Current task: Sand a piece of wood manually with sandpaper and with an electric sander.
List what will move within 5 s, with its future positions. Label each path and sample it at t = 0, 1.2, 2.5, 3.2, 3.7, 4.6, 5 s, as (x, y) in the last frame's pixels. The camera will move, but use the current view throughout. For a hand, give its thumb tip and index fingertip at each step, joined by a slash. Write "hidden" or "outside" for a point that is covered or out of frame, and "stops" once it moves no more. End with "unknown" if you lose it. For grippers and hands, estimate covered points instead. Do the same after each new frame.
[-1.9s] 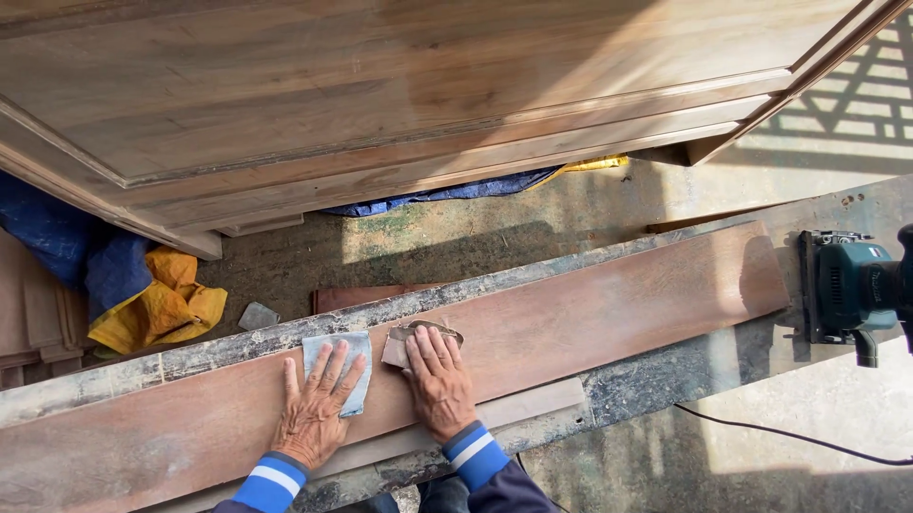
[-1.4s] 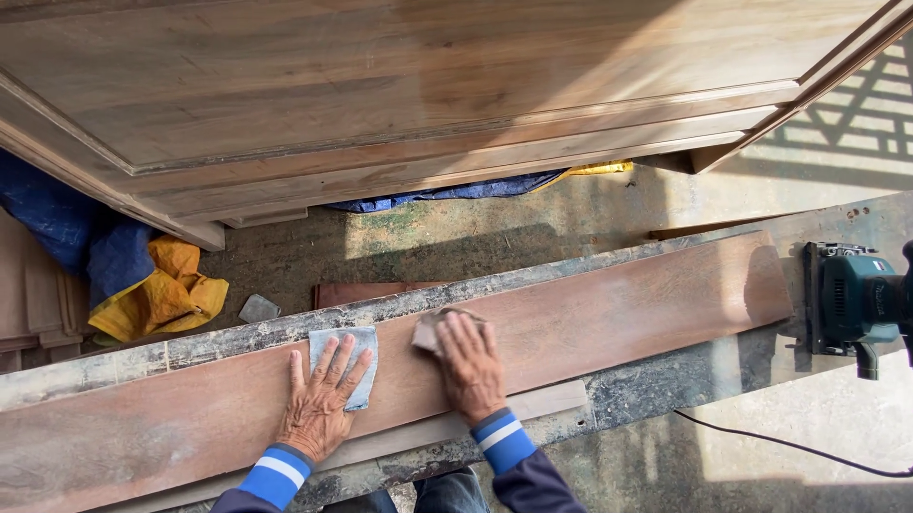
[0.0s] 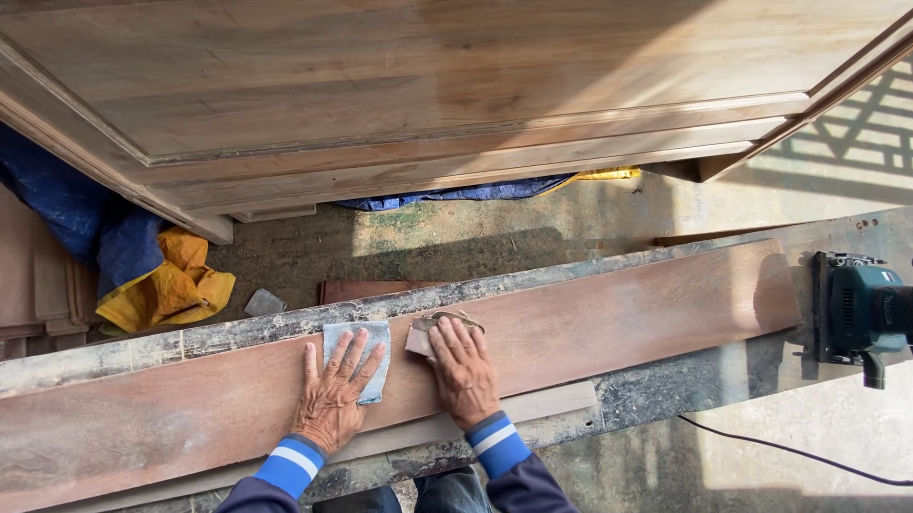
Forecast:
light blue sandpaper sheet: (357, 359) (513, 315) (237, 390) (232, 388) (543, 364) (86, 413) (38, 417)
folded brown sandpaper: (442, 335) (650, 303) (544, 371) (386, 410) (618, 306) (271, 375) (254, 376)
left hand: (366, 399)/(384, 344) (512, 347)/(538, 313) (270, 426)/(264, 377) (268, 424)/(258, 376) (536, 391)/(568, 365) (122, 445)/(111, 397) (82, 448)/(63, 397)
right hand: (439, 356)/(439, 326) (629, 311)/(646, 294) (530, 379)/(545, 361) (384, 428)/(391, 394) (599, 313)/(615, 297) (269, 394)/(270, 364) (240, 395)/(250, 368)

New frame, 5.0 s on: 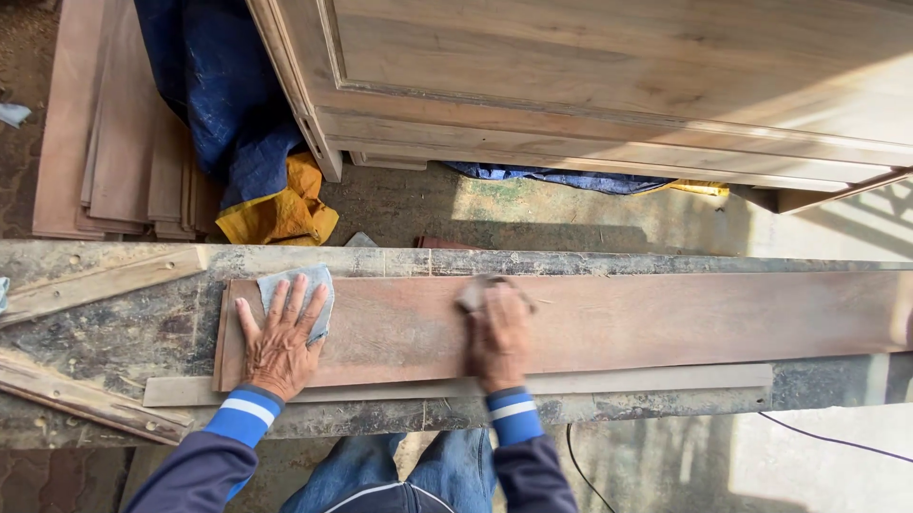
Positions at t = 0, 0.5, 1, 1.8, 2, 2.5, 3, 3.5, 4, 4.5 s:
light blue sandpaper sheet: (297, 302) (285, 298) (284, 295) (283, 295) (378, 302) (596, 314) (690, 308) (638, 310) (518, 307) (519, 304)
folded brown sandpaper: (492, 298) (539, 287) (645, 290) (499, 340) (671, 296) (739, 299) (743, 297) (745, 299) (588, 318) (595, 316)
left hand: (323, 338)/(323, 287) (313, 335)/(311, 284) (312, 330)/(311, 282) (315, 325)/(306, 281) (403, 340)/(402, 286) (605, 357)/(616, 306) (667, 331)/(708, 300) (630, 338)/(661, 300) (521, 337)/(544, 294) (521, 340)/(542, 293)
right hand: (476, 313)/(490, 291) (526, 297)/(538, 281) (637, 293)/(647, 287) (493, 356)/(503, 327) (655, 303)/(668, 289) (723, 305)/(734, 292) (725, 305)/(736, 291) (728, 308)/(737, 294) (576, 336)/(589, 310) (576, 336)/(587, 308)

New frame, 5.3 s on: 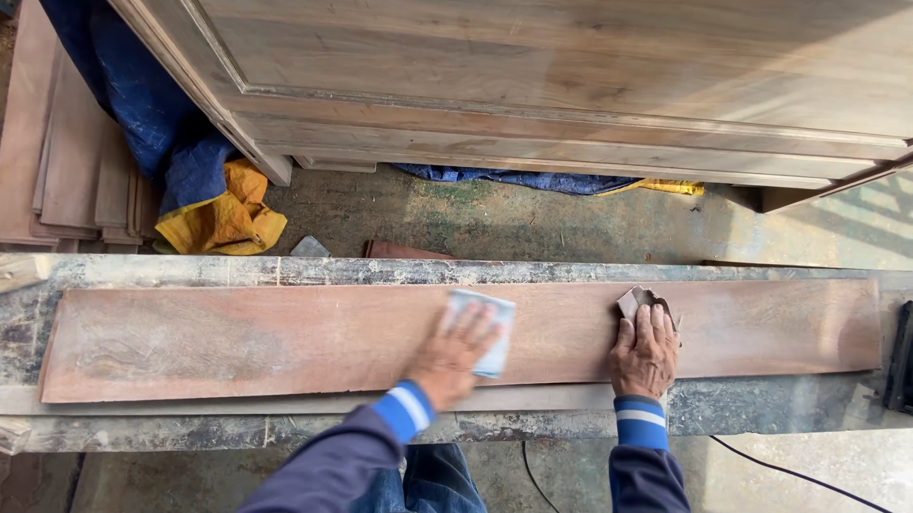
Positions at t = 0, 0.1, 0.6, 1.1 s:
light blue sandpaper sheet: (479, 333) (552, 336) (205, 315) (174, 319)
folded brown sandpaper: (645, 312) (648, 315) (660, 318) (316, 339)
left hand: (490, 372)/(500, 320) (538, 370)/(573, 332) (247, 331)/(225, 292) (206, 353)/(194, 302)
right hand: (624, 322)/(641, 307) (625, 321)/(643, 307) (639, 325)/(654, 315) (310, 358)/(309, 326)

